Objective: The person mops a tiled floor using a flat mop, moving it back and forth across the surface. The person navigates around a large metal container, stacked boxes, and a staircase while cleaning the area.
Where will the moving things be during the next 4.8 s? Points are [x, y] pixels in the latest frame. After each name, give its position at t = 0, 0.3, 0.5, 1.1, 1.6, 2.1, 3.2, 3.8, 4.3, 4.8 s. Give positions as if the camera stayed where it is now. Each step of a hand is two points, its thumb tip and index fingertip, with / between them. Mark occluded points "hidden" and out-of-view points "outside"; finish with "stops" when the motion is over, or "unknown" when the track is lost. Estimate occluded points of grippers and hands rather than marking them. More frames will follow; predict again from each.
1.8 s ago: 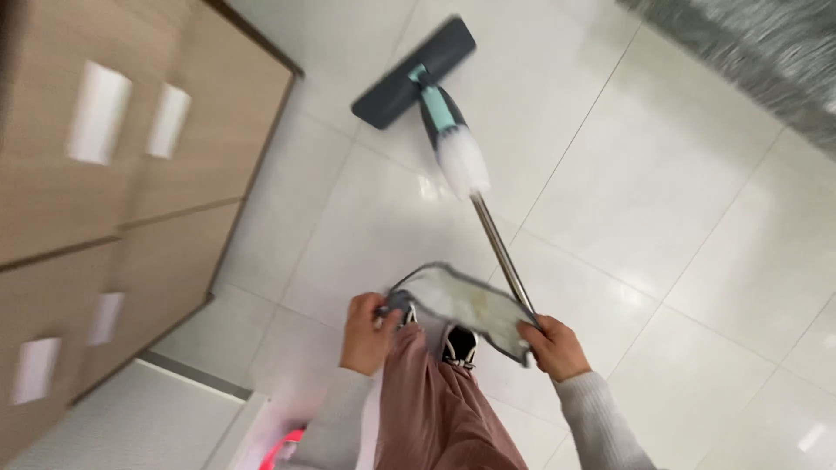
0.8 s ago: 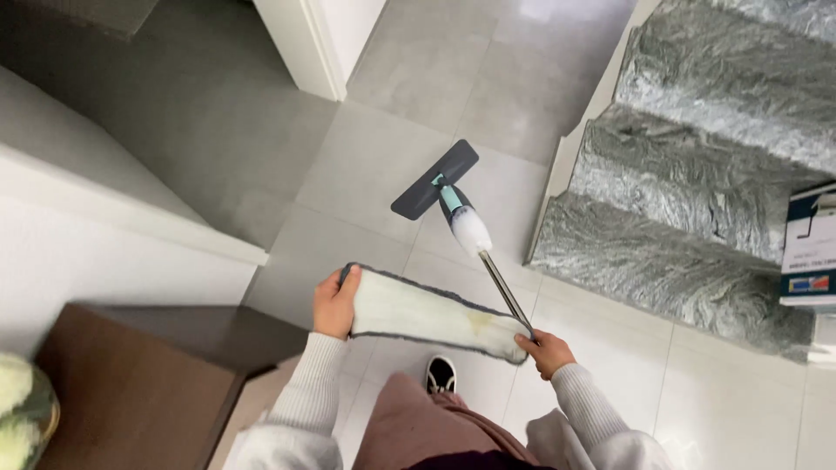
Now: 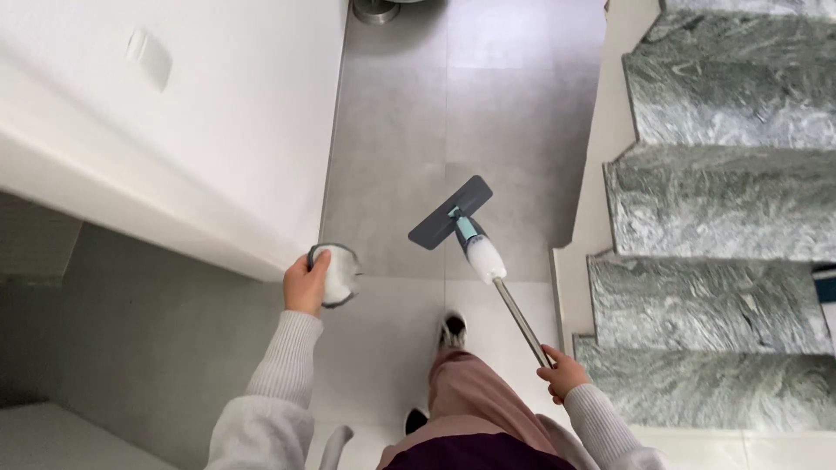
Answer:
flat spray mop with metal pole: [504, 290] [502, 190] [508, 133] [523, 22] [518, 6] [476, 45] [485, 1] outside outside outside
white and grey mop pad: [336, 274] [372, 194] [373, 149] [426, 95] [460, 75] stops
left hand: [326, 254]/[323, 273] [356, 148]/[353, 152] [369, 82]/[368, 86] [426, 25]/[425, 35] [453, 78]/[463, 74] [482, 87]/[486, 87] [496, 40]/[493, 44] [503, 51]/[494, 52] [505, 50]/[501, 49] [498, 48]/[496, 45]
right hand: [542, 370]/[545, 346] [531, 254]/[536, 240] [530, 190]/[537, 180] [517, 56]/[531, 63] [512, 28]/[524, 38] [497, 67]/[502, 63] [579, 54]/[568, 26] outside outside outside

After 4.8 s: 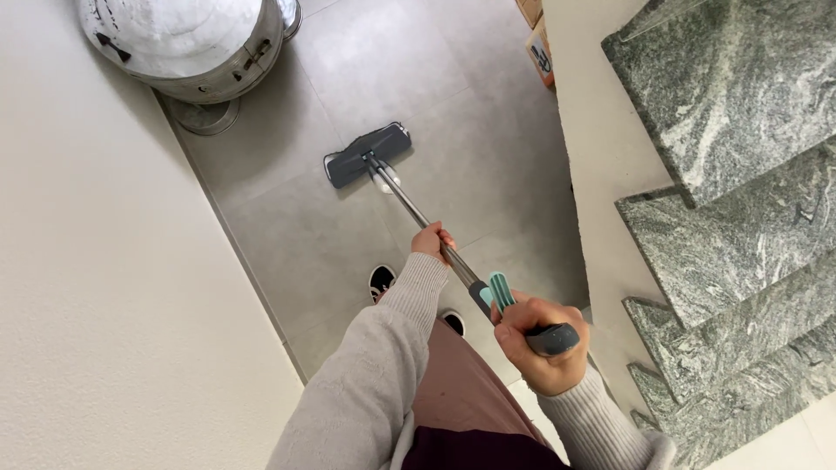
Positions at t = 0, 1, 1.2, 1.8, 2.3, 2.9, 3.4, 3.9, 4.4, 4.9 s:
flat spray mop with metal pole: [413, 211] [388, 175] [389, 170] [367, 151] [356, 139] [339, 122] [310, 102] [329, 77] [348, 73] outside
white and grey mop pad: [367, 154] [351, 123] [348, 124] [333, 98] [332, 82] [315, 53] [291, 26] [308, 16] [326, 5] outside
left hand: [440, 225]/[437, 228] [417, 202]/[421, 202] [420, 197]/[421, 203] [400, 178]/[394, 186] [391, 186]/[386, 182] [375, 170]/[368, 164] [340, 134]/[342, 141] [363, 115]/[363, 121] [377, 113]/[380, 117] [386, 20]/[391, 34]
right hand: [499, 325]/[516, 341] [437, 235]/[459, 260] [445, 205]/[444, 231] [471, 162]/[462, 151] [384, 320]/[409, 310] [316, 268]/[331, 262] [280, 214]/[298, 211] [309, 187]/[328, 181] [339, 182]/[354, 175] [379, 70]/[390, 57]

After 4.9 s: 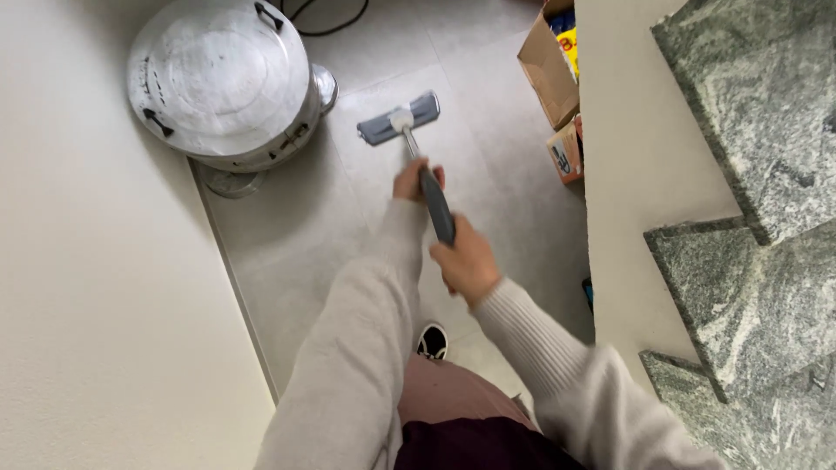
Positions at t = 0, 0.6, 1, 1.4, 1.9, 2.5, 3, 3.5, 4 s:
flat spray mop with metal pole: [414, 151] [378, 59] outside outside [397, 82] [421, 31] outside [450, 11] [455, 29]
white and grey mop pad: [398, 117] hidden hidden hidden [363, 1] outside outside outside outside
left hand: [431, 157]/[432, 163] [416, 85]/[411, 97] [375, 23]/[373, 33] [381, 30]/[377, 34] [438, 157]/[425, 149] [441, 95]/[434, 88] [452, 21]/[427, 5] [470, 95]/[445, 78] [468, 112]/[449, 93]
right hand: [433, 248]/[442, 226] [410, 143]/[412, 138] [372, 75]/[371, 69] [359, 50]/[365, 51] [417, 170]/[421, 180] [421, 119]/[433, 108] [422, 32]/[428, 26] [439, 109]/[448, 112] [444, 139]/[457, 121]

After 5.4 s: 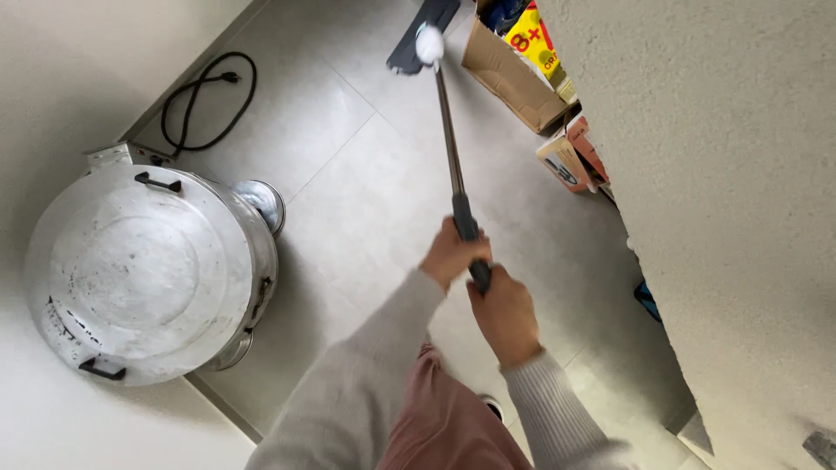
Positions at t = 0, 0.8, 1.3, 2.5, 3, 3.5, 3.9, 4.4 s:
flat spray mop with metal pole: [449, 137] [483, 192] [469, 237] [388, 270] [294, 203] [277, 193] [351, 255] [436, 355]
white and grey mop pad: [423, 35] [443, 84] [413, 123] [277, 178] [193, 126] [180, 120] [251, 191] [336, 303]
left hand: [494, 255]/[472, 229] [543, 298]/[522, 283] [530, 327]/[523, 322] [493, 331]/[473, 325] [372, 234]/[367, 236] [351, 229]/[348, 232] [429, 285]/[414, 280] [514, 362]/[485, 349]
right hand: [468, 286]/[484, 288] [512, 364]/[535, 359] [586, 434]/[571, 393] [535, 450]/[531, 395] [403, 321]/[396, 292] [377, 309]/[374, 280] [493, 405]/[479, 387] outside

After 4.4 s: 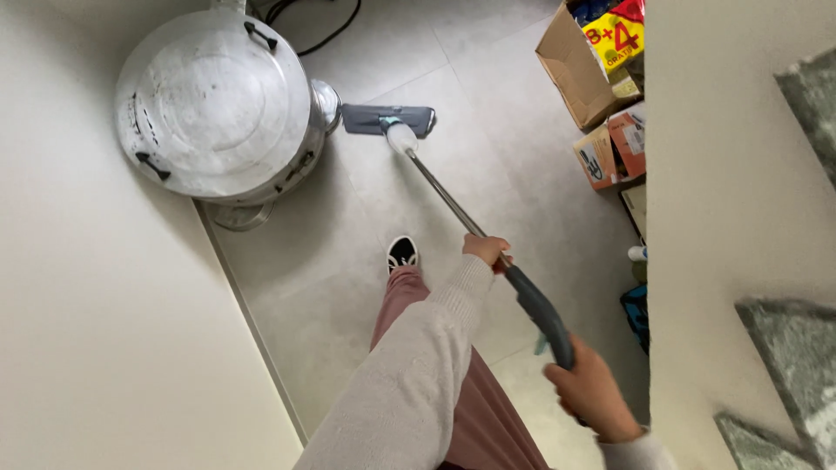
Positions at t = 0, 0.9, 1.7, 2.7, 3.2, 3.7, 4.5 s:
flat spray mop with metal pole: [448, 201] [389, 218] [417, 171] [480, 222] [458, 119] [520, 220] [607, 438]
white and grey mop pad: [388, 120] [332, 139] [389, 79] [437, 111] [462, 32] [530, 128] [617, 338]
left hand: [507, 248]/[483, 239] [436, 252]/[428, 255] [450, 228]/[443, 221] [551, 359]/[496, 298] [469, 200]/[452, 164] [524, 319]/[507, 268] outside
right hand: [550, 370]/[550, 357] [486, 368]/[474, 334] [450, 335]/[452, 298] [526, 434]/[542, 390] [450, 240]/[464, 222] [494, 366]/[511, 342] outside

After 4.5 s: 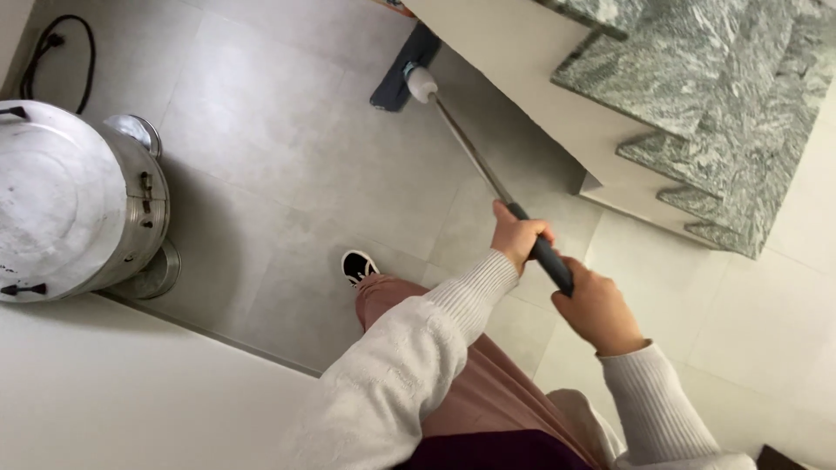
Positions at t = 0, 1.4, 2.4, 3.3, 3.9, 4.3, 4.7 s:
flat spray mop with metal pole: [470, 153] [221, 81] [318, 178] [181, 176] [260, 229] [343, 290] [260, 292]
white and grey mop pad: [405, 67] [183, 2] [261, 130] [103, 132] [181, 211] [262, 297] [173, 296]
left hand: [557, 237]/[505, 204] [260, 121]/[262, 132] [377, 199]/[382, 202] [259, 191]/[264, 196] [336, 213]/[334, 215] [422, 258]/[409, 261] [339, 259]/[334, 260]
right hand: [554, 297]/[557, 264] [287, 174]/[282, 156] [395, 270]/[407, 260] [287, 254]/[268, 226] [381, 306]/[363, 288] [510, 349]/[501, 337] [406, 343]/[379, 325]

